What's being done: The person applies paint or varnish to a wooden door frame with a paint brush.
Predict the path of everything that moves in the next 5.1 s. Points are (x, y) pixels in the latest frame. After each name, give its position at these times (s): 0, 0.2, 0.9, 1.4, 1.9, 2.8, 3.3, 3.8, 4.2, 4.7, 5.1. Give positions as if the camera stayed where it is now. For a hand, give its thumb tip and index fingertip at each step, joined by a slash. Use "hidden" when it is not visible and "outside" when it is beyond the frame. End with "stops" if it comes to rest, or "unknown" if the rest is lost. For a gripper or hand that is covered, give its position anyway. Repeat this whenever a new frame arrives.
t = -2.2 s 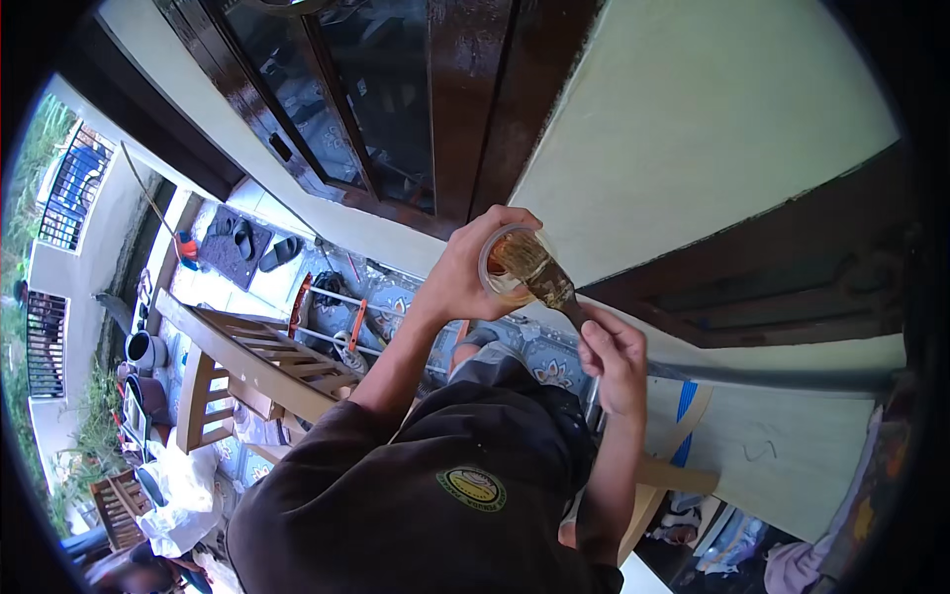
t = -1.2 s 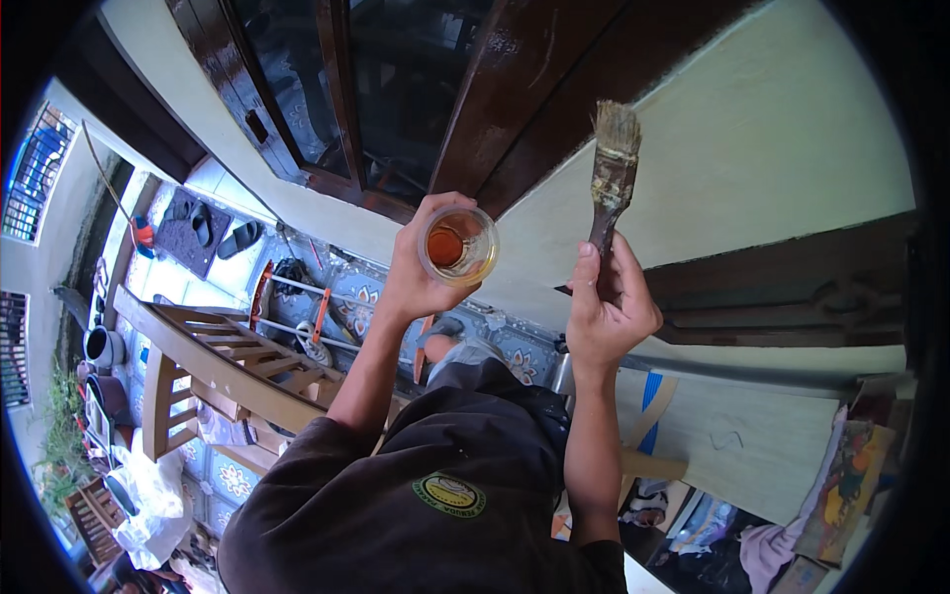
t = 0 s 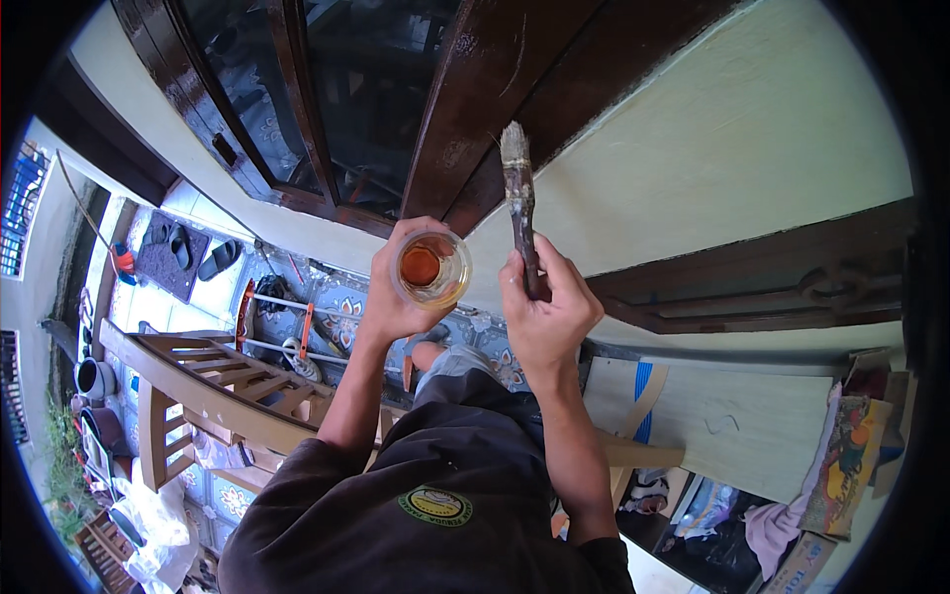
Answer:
clear plastic cup: (430, 267) (429, 269) (419, 271) (403, 264) (386, 280) (379, 273) (396, 258) (404, 247) (410, 247) (405, 244) (408, 256)
paint brush: (520, 196) (589, 153) (525, 222) (481, 265) (497, 294) (565, 151) (537, 200) (561, 190) (516, 207) (513, 166) (498, 192)
left hand: (458, 290)/(440, 231) (458, 295)/(441, 235) (450, 298)/(432, 236) (439, 282)/(407, 237) (408, 289)/(385, 263) (402, 282)/(378, 257) (425, 267)/(397, 238) (436, 258)/(407, 227) (441, 260)/(414, 228) (438, 250)/(406, 221) (439, 266)/(410, 236)
right hand: (514, 252)/(538, 229) (555, 221)/(584, 200) (524, 266)/(543, 248) (497, 298)/(500, 288) (516, 306)/(517, 306) (555, 212)/(571, 187) (540, 239)/(548, 218) (561, 237)/(575, 213) (530, 247)/(526, 237) (532, 231)/(525, 209) (520, 237)/(518, 223)

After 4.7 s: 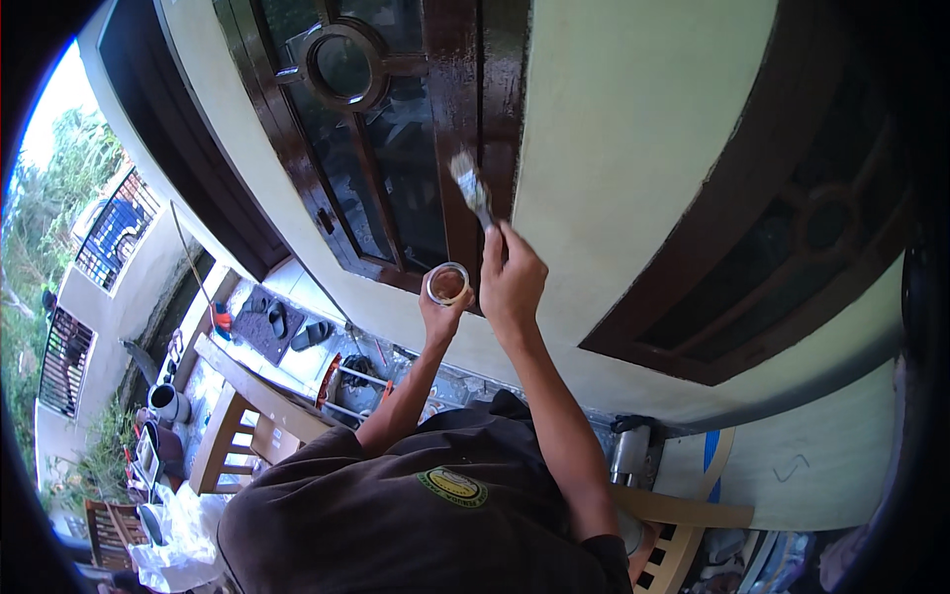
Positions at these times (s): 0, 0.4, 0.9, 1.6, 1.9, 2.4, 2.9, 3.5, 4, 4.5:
clear plastic cup: (447, 284) (450, 295) (489, 311) (662, 359) (703, 420) (761, 507) (785, 554) (894, 407) (901, 309) (902, 311)
paint brush: (477, 196) (483, 221) (505, 239) (713, 492) (696, 530) (665, 557) (660, 506) (684, 570) (834, 497) hidden
left hand: (470, 288)/(447, 268) (473, 302)/(452, 281) (512, 323)/(497, 295) (657, 389)/(678, 362) (693, 438)/(720, 419) (746, 526)/(770, 509) (772, 565)/(800, 542) unknown
right hand: (492, 230)/(495, 225) (498, 245)/(503, 243) (527, 266)/(534, 254) (691, 496)/(697, 483) (675, 527)/(679, 528) (669, 543)/(658, 541) (665, 502)/(653, 505) (683, 560)/(672, 568) (831, 503)/(832, 502) unknown

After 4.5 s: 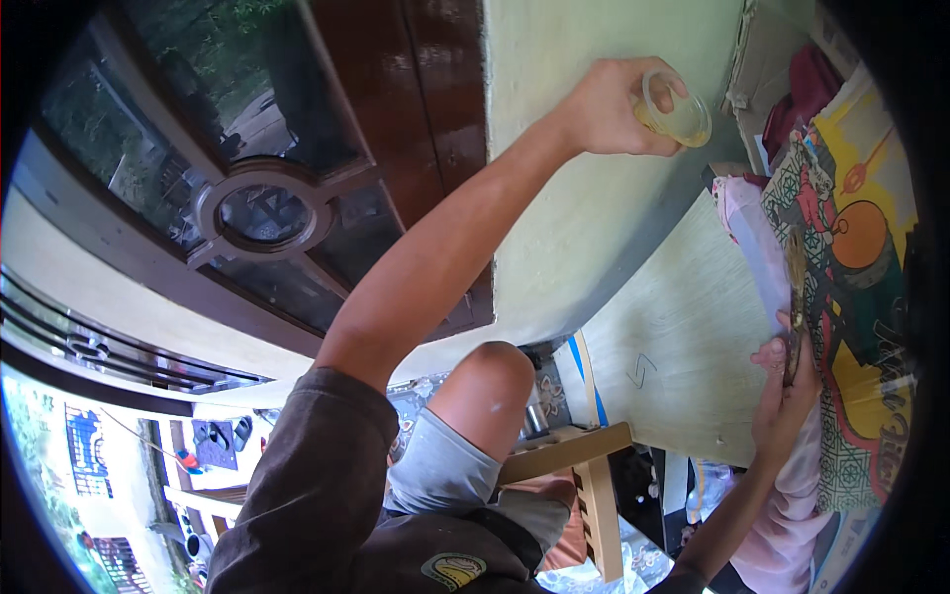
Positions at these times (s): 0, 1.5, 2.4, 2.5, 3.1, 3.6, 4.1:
clear plastic cup: (671, 108) (236, 501) (288, 391) (267, 367) (251, 400) (226, 472) (245, 473)
paint brush: (796, 304) (752, 300) (755, 336) (745, 326) (775, 316) (778, 300) (785, 304)
left hand: (672, 151)/(676, 100) (283, 537)/(236, 465) (323, 396)/(283, 364) (310, 375)/(267, 344) (290, 402)/(255, 370) (264, 465)/(216, 436) (285, 469)/(228, 437)
right hand: (780, 340)/(781, 317) (766, 333)/(772, 315) (759, 362)/(768, 356) (759, 352)/(770, 348) (777, 348)/(776, 329) (782, 333)/(775, 321) (783, 336)/(779, 327)

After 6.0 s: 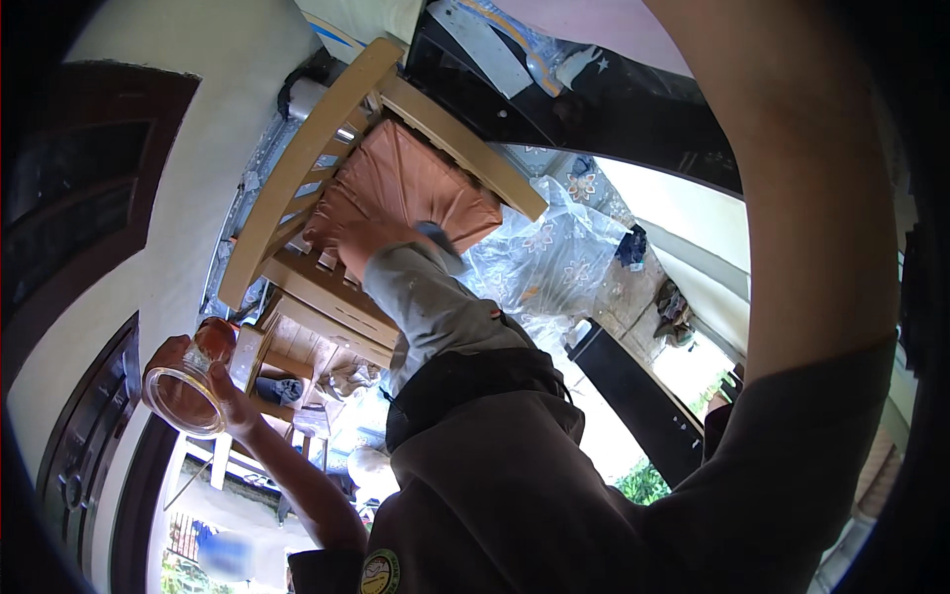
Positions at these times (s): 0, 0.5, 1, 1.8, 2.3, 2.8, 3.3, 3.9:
clear plastic cup: (193, 386) (240, 373) (406, 354) (507, 417) (529, 427) (533, 422) (521, 430) (521, 432)
paint brush: hidden hidden hidden (613, 224) (603, 245) (591, 267) (590, 276) (580, 267)
left hand: (208, 350)/(180, 345) (289, 345)/(238, 341) (425, 329)/(380, 341) (507, 400)/(494, 419) (526, 413)/(515, 433) (535, 406)/(518, 426) (521, 415)/(509, 434) (519, 418)/(510, 434)

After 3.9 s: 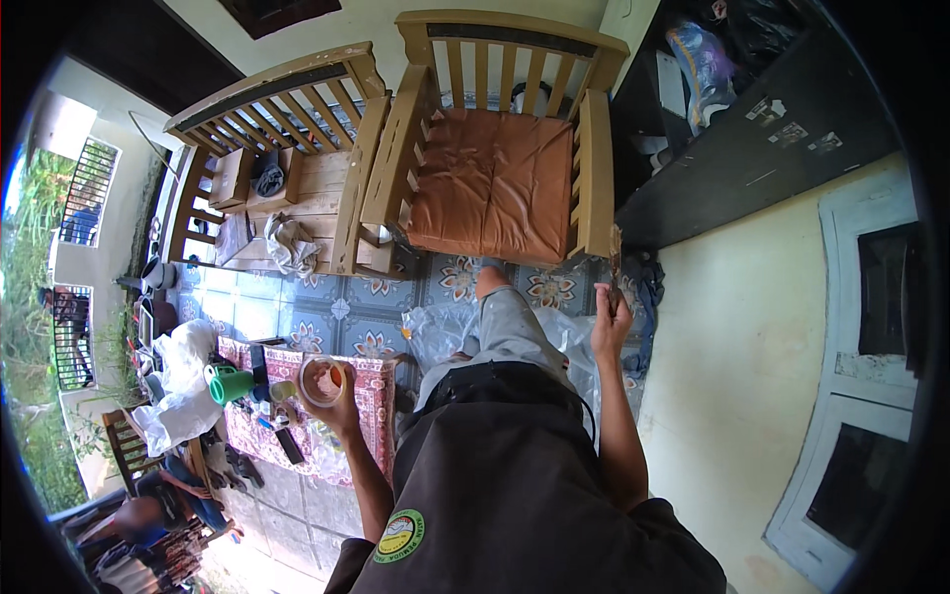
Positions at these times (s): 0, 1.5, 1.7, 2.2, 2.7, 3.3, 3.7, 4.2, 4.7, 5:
clear plastic cup: (322, 382) (377, 173) (383, 154) (390, 113) (395, 66) outside outside outside outside outside
paint brush: (615, 267) (621, 179) (628, 170) (591, 141) (518, 23) outside outside outside outside outside
left hand: (346, 366)/(313, 362) (410, 175)/(374, 157) (414, 155)/(378, 138) (417, 110)/(388, 103) (416, 60)/(389, 57) outside outside outside outside outside
right hand: (603, 288)/(598, 288) (616, 192)/(613, 197) (624, 184)/(620, 188) (591, 158)/(592, 159) (533, 28)/(520, 35) outside outside outside outside outside

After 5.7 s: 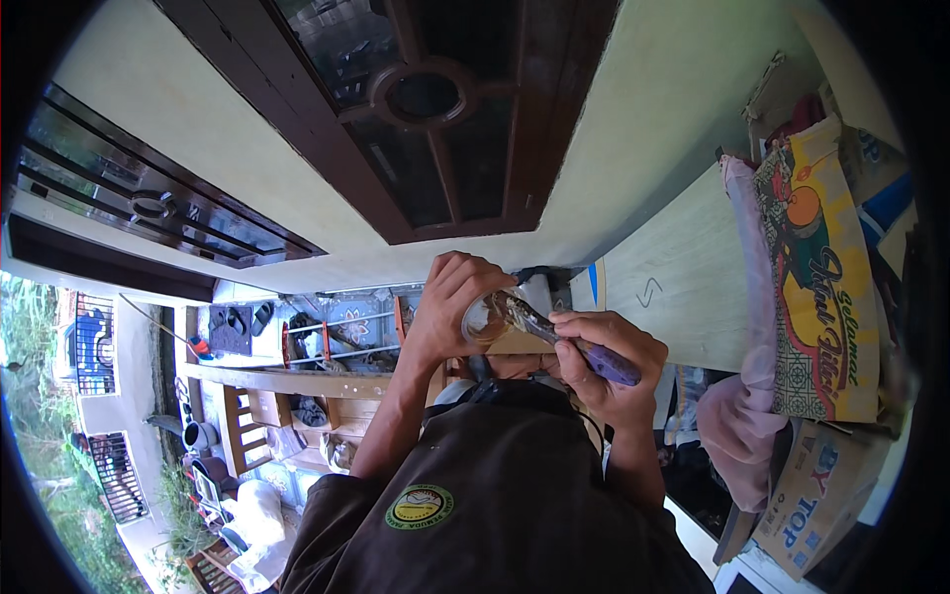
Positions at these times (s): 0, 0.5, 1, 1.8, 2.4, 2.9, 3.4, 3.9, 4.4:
clear plastic cup: (485, 316) (451, 285) (465, 250) (523, 256) (519, 258) (548, 251) (555, 244) (432, 304) (434, 292)
paint brush: (549, 330) (488, 301) (533, 273) (576, 291) (566, 286) (612, 272) (665, 164) outside (740, 8)
left hand: (497, 320)/(511, 279) (465, 293)/(466, 247) (483, 273)/(475, 220) (545, 280)/(540, 224) (540, 282)/(534, 229) (578, 271)/(559, 220) (587, 256)/(557, 212) (467, 293)/(436, 275) (474, 283)/(437, 262)
right hand: (559, 343)/(566, 328) (485, 316)/(489, 299) (591, 284)/(587, 276) (614, 320)/(609, 308) (589, 298)/(592, 289) (641, 284)/(634, 275) (693, 195)/(687, 181) outside (744, 4)/outside

